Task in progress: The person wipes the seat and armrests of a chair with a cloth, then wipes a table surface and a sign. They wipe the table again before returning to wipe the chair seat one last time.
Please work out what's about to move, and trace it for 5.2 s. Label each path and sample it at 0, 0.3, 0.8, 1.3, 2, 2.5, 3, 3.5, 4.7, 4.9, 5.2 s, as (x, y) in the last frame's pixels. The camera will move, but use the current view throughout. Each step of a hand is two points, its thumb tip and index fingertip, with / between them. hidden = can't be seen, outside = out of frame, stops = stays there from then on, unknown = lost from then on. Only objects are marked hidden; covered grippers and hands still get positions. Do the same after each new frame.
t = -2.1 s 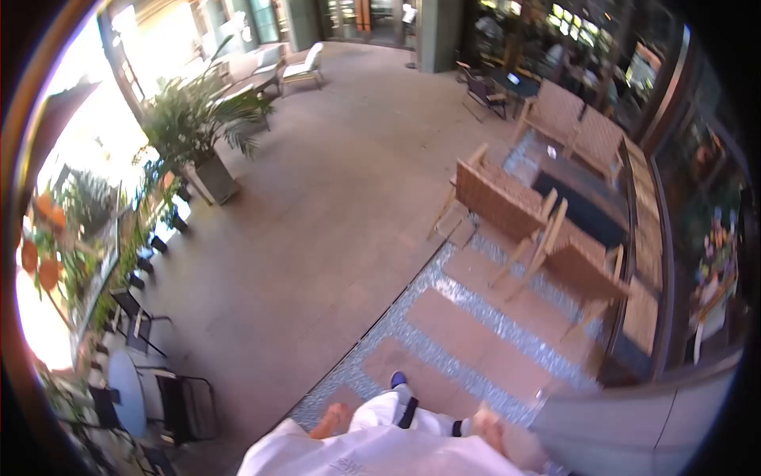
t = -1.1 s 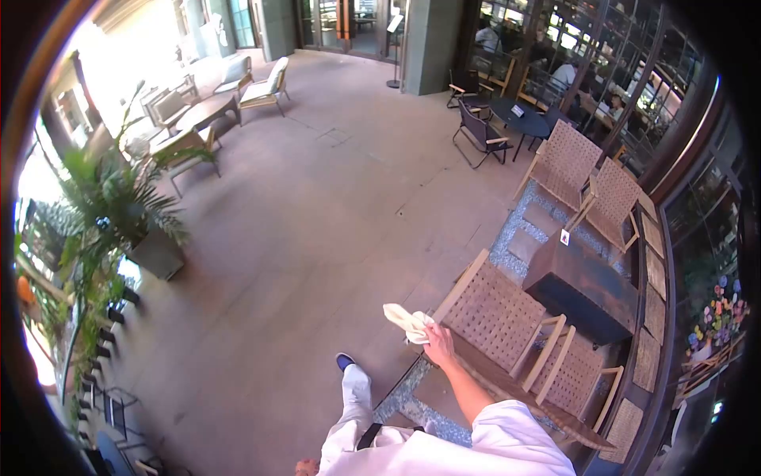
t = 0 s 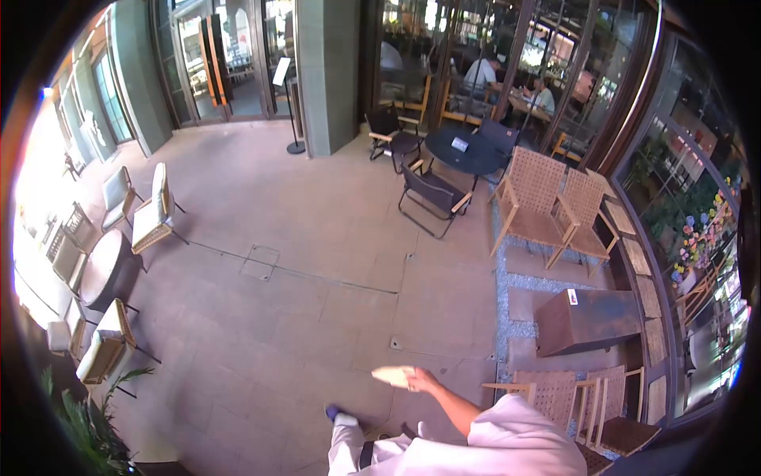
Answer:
pale yellow cloth: (394, 376) (378, 336) (374, 231) (373, 165) (447, 164) (452, 188) (416, 171) (447, 189) (420, 189) (445, 208) (418, 196)
left hand: (327, 457)/(326, 457) (271, 403)/(271, 406) (273, 257)/(273, 261) (293, 212)/(293, 216) (388, 160)/(386, 160) (415, 179)/(408, 178) (411, 167)/(407, 168) (407, 174)/(399, 176) (402, 180)/(392, 182) stops
right hand: (407, 381)/(410, 377) (383, 341)/(389, 339) (375, 312)/(377, 314) (377, 169)/(382, 169) (439, 167)/(444, 166) (443, 186)/(448, 187) (411, 170)/(412, 172) (437, 184)/(441, 187) (422, 192)/(422, 194) (442, 207)/(445, 210) (410, 195)/(413, 197)

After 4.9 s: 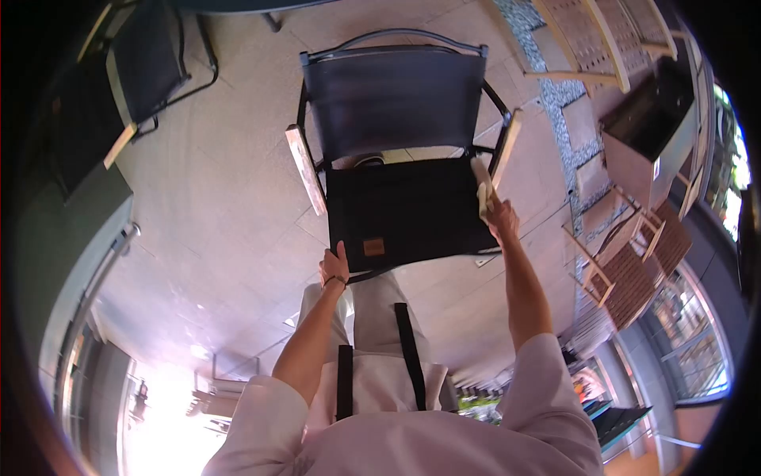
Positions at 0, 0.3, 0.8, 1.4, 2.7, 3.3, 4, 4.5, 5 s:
pale yellow cloth: (483, 188) (379, 169) (469, 179) (465, 201) (308, 204) (339, 188) (268, 62) (326, 201) (310, 157)
black folding chair with wooden armrests: (402, 158) (398, 162) (402, 155) (399, 139) stops
left hand: (342, 240)/(334, 256) (340, 245)/(335, 259) (344, 244)/(340, 258) (329, 248)/(331, 245) (200, 198)/(203, 198) (287, 91)/(283, 93) (214, 51)/(213, 48) (299, 119)/(295, 115) (244, 109)/(241, 102)
right hand: (485, 206)/(492, 201) (368, 193)/(375, 184) (463, 201)/(470, 192) (448, 215)/(460, 222) (298, 203)/(305, 188) (308, 208)/(327, 207) (240, 78)/(262, 73) (312, 215)/(314, 217) (294, 167)/(313, 156)

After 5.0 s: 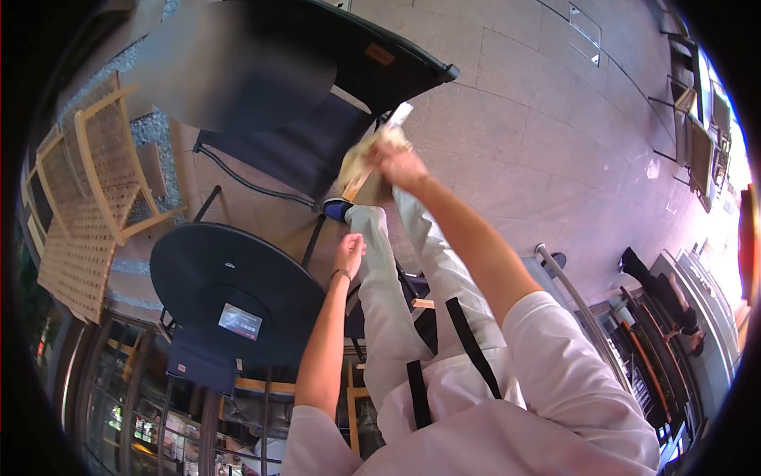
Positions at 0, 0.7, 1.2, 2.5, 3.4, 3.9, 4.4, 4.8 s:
pale yellow cloth: (366, 158) (356, 256) (321, 226) (330, 108) (219, 138) (328, 137) (309, 264) (280, 319)
left hand: (362, 236)/(362, 237) (331, 242)/(347, 246) (308, 236)/(321, 225) (344, 187)/(349, 184) (347, 188)/(351, 187) (341, 188)/(348, 190) (319, 276)/(320, 272) (303, 349)/(303, 347)
right hand: (384, 165)/(364, 156) (340, 265)/(338, 256) (312, 258)/(293, 232) (328, 112)/(327, 96) (236, 142)/(220, 148) (320, 130)/(323, 125) (296, 262)/(293, 261) (251, 322)/(242, 312)

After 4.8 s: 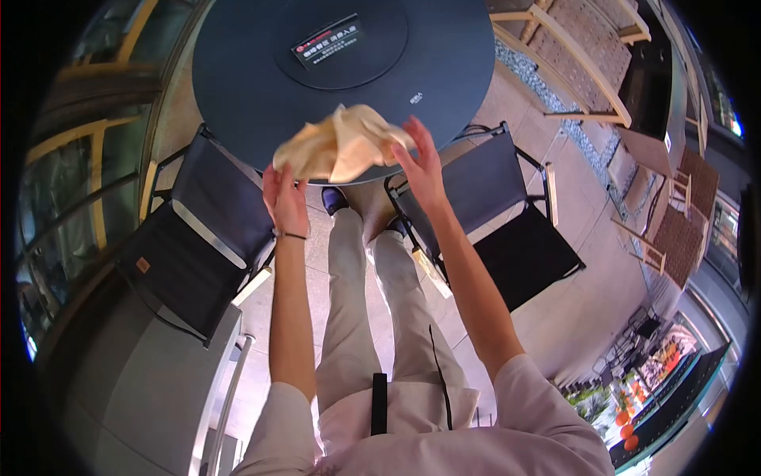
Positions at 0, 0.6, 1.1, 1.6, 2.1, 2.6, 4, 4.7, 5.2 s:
pale yellow cloth: (341, 144) (335, 123) (335, 123) (335, 123) (350, 95) (349, 94) (378, 108) (414, 46) (368, 120)
black folding chair with wooden armrests: (493, 220) (483, 228) (489, 244) (487, 236) (469, 215) stops
left hand: (292, 169)/(285, 161) (309, 216)/(309, 214) (320, 210)/(319, 211) (316, 158)/(295, 144) (369, 109)/(345, 101) (369, 110)/(337, 95) (394, 127)/(365, 109) (386, 136)/(363, 118) (381, 120)/(359, 108)
right hand: (401, 146)/(408, 128) (415, 262)/(416, 260) (414, 289)/(415, 287) (486, 174)/(488, 173) (386, 107)/(364, 89) (386, 85)/(363, 82) (418, 119)/(405, 108) (409, 62)/(417, 31) (384, 159)/(361, 140)

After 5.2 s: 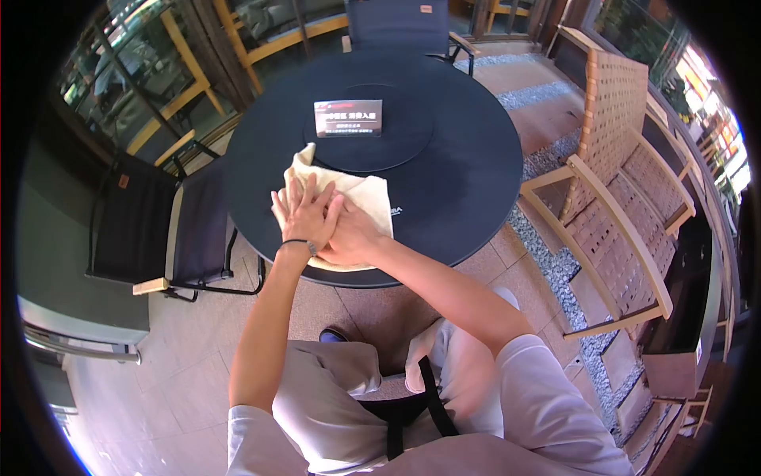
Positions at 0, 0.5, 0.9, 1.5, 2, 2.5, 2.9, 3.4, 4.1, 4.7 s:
pale yellow cloth: (337, 212) (364, 201) (363, 201) (349, 203) (353, 214) (349, 205) (340, 207) (303, 214) (370, 175) (466, 156)
left hand: (340, 203)/(330, 184) (368, 214)/(353, 175) (338, 214)/(333, 189) (291, 182)/(299, 184) (336, 215)/(327, 190) (343, 216)/(331, 187) (338, 224)/(325, 192) (294, 217)/(285, 192) unknown
right hand: (316, 247)/(306, 210) (376, 236)/(381, 181) (393, 209)/(396, 177) (415, 145)/(414, 144) (371, 206)/(375, 170) (348, 212)/(352, 179) (347, 208)/(345, 178) (312, 229)/(305, 197) (381, 187)/(380, 156) (479, 159)/(481, 138)

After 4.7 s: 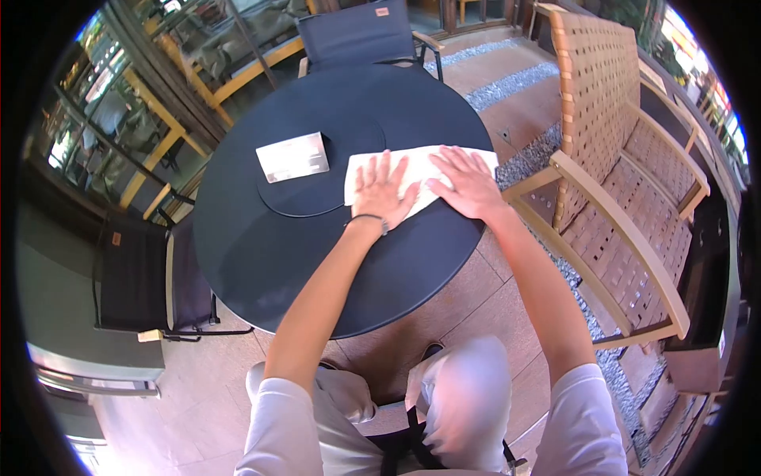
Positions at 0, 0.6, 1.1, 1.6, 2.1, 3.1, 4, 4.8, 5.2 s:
pale yellow cloth: (420, 178) (392, 201) (263, 248) (227, 248) (258, 228) (372, 213) (264, 257) (268, 247) (328, 218)
left hand: (415, 187)/(402, 157) (389, 219)/(379, 185) (261, 265)/(248, 234) (226, 255)/(213, 235) (257, 238)/(243, 217) (368, 227)/(358, 195) (261, 267)/(249, 239) (272, 254)/(255, 229) (329, 229)/(313, 201)
right hand: (431, 183)/(435, 154) (403, 210)/(412, 176) (272, 254)/(277, 218) (231, 248)/(230, 219) (259, 231)/(263, 201) (371, 215)/(382, 183) (264, 253)/(269, 224) (268, 247)/(272, 221) (328, 216)/(337, 190)

